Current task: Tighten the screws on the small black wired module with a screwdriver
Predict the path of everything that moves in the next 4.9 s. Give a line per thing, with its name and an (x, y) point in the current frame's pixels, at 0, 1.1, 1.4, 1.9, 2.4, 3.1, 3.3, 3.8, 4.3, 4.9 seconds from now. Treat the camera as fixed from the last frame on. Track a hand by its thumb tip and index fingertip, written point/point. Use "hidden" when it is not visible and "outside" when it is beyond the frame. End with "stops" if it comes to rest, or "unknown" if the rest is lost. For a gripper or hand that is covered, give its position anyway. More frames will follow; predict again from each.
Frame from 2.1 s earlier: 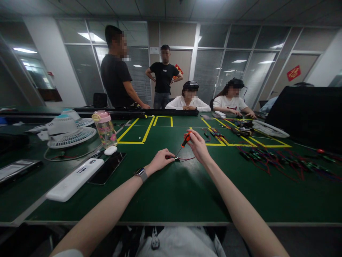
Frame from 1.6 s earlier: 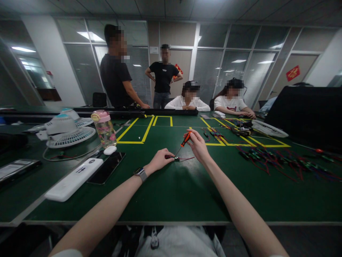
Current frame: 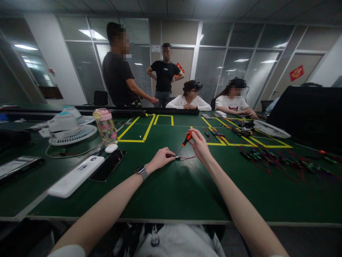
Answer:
right hand: (191, 132)/(190, 131) (190, 132)/(188, 132) (187, 133)/(183, 131) (188, 132)/(184, 131) (185, 133)/(182, 132) (188, 132)/(185, 129) (187, 133)/(186, 131) stops

